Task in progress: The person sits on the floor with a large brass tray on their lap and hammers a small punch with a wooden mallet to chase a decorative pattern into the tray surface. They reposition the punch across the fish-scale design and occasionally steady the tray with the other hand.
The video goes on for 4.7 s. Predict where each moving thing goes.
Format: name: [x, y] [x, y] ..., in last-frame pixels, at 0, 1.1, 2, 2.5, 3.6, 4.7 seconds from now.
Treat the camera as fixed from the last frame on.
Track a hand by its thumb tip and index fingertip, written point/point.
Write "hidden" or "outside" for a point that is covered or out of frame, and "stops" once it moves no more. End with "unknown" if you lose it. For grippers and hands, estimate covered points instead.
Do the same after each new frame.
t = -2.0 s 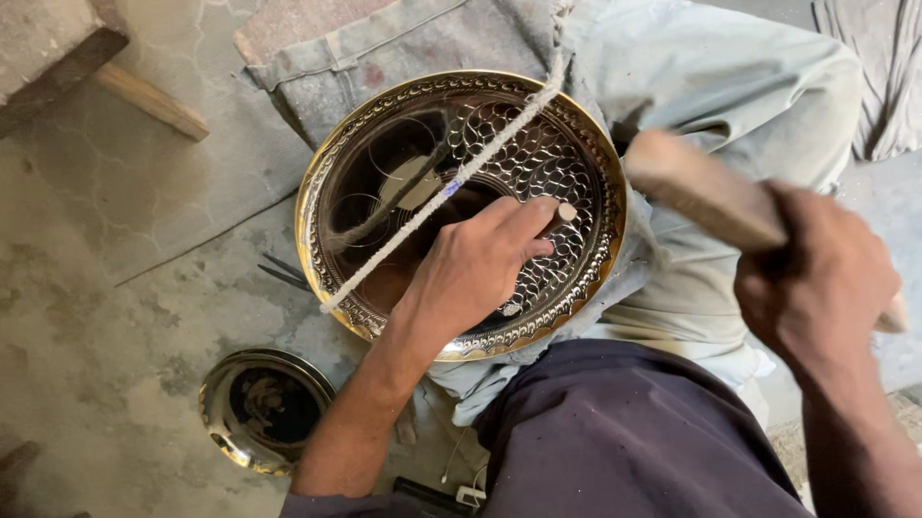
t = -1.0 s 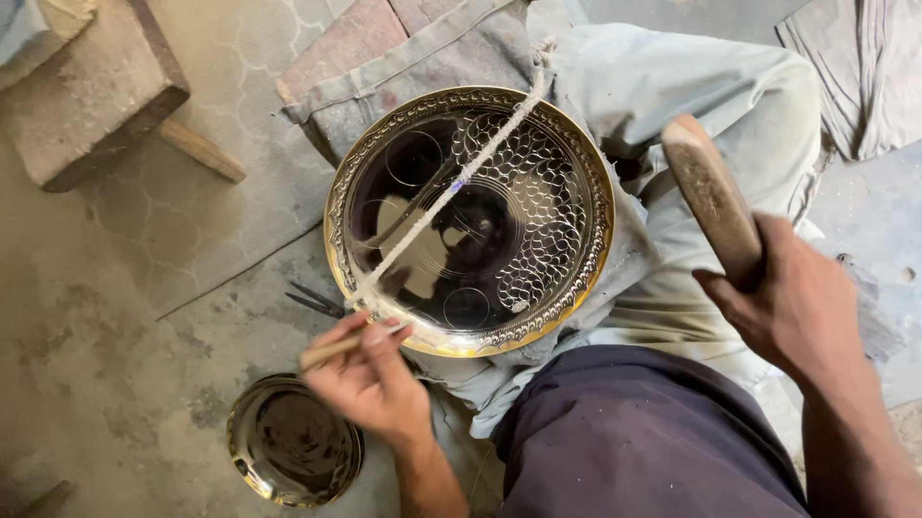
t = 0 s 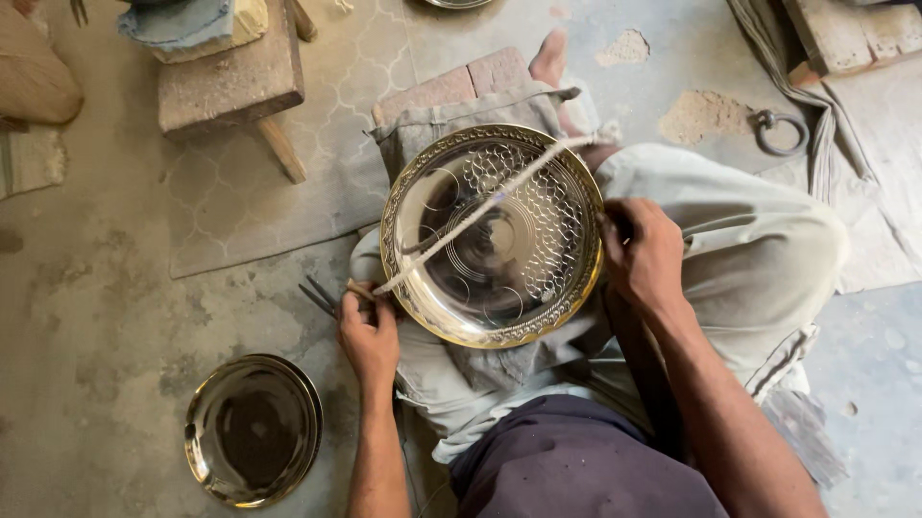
wooden mallet: hidden [658, 389] [716, 314] [596, 230] [659, 245] [685, 250]
small metal punch: [363, 292] [509, 260] [581, 270] [521, 262] [554, 254] [547, 266]
left hand: [383, 295]/[371, 289] [525, 280]/[513, 248] [548, 280]/[576, 259] [529, 271]/[521, 250] [545, 275]/[556, 241] [538, 283]/[546, 257]
right hand: [604, 219]/[605, 206] [654, 435]/[680, 409] [688, 360]/[703, 318] [677, 254]/[661, 203] [690, 298]/[693, 252] [682, 305]/[681, 260]

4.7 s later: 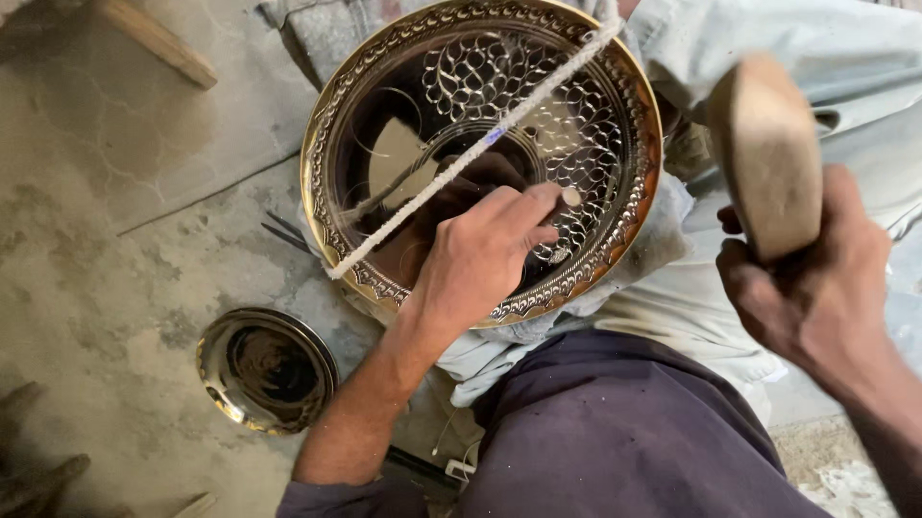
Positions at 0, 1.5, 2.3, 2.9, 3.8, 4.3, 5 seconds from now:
wooden mallet: [771, 161] [749, 225] [577, 135] [661, 95] [709, 270] [625, 144] [643, 127]
small metal punch: [563, 203] [616, 220] [505, 233] [514, 214] [620, 239] [519, 225] [506, 226]
left hand: [551, 225]/[561, 192] [566, 231]/[602, 210] [531, 237]/[507, 224] [542, 228]/[518, 205] [571, 249]/[605, 236] [542, 241]/[519, 222] [536, 233]/[512, 222]
right hand: [753, 240]/[764, 181] [744, 275]/[766, 234] [721, 170]/[670, 116] [798, 133]/[739, 80] [736, 302]/[760, 260] [748, 189]/[722, 138] [754, 152]/[721, 76]

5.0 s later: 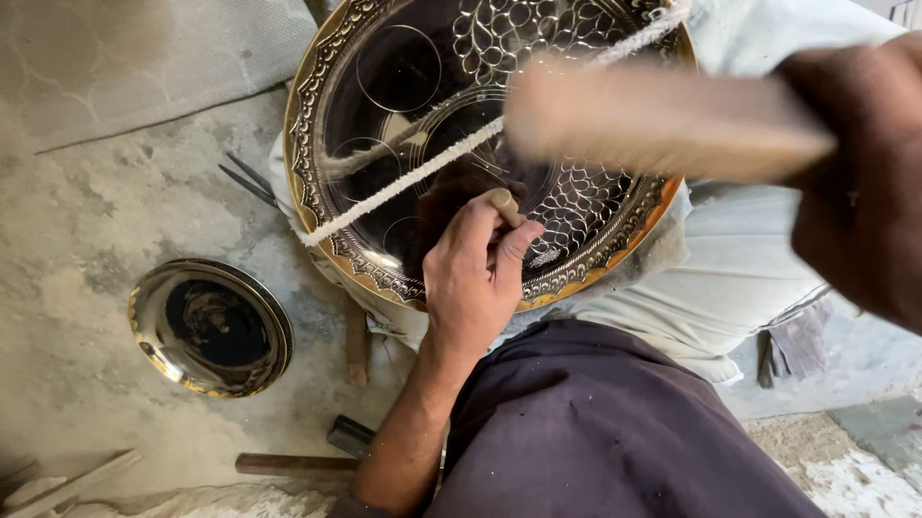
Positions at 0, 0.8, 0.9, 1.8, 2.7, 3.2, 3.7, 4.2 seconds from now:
wooden mallet: [670, 124] [773, 241] [695, 283] [731, 115] [671, 165] [684, 212] [715, 272] [823, 221]
small metal punch: [506, 209] [620, 236] [619, 254] [497, 218] [532, 223] [557, 231] [612, 250] [580, 218]
left hand: [537, 220]/[512, 205] [569, 244]/[608, 227] [585, 251]/[612, 244] [532, 229]/[509, 211] [553, 241]/[537, 211] [568, 249]/[572, 203] [568, 257]/[598, 239] [569, 252]/[576, 206]
right hand: [778, 169]/[767, 81] [735, 302]/[758, 261] [733, 326]/[750, 292] [763, 182]/[759, 102] [801, 197]/[788, 96] [805, 241]/[771, 181] [766, 323]/[785, 275] [763, 288]/[787, 257]

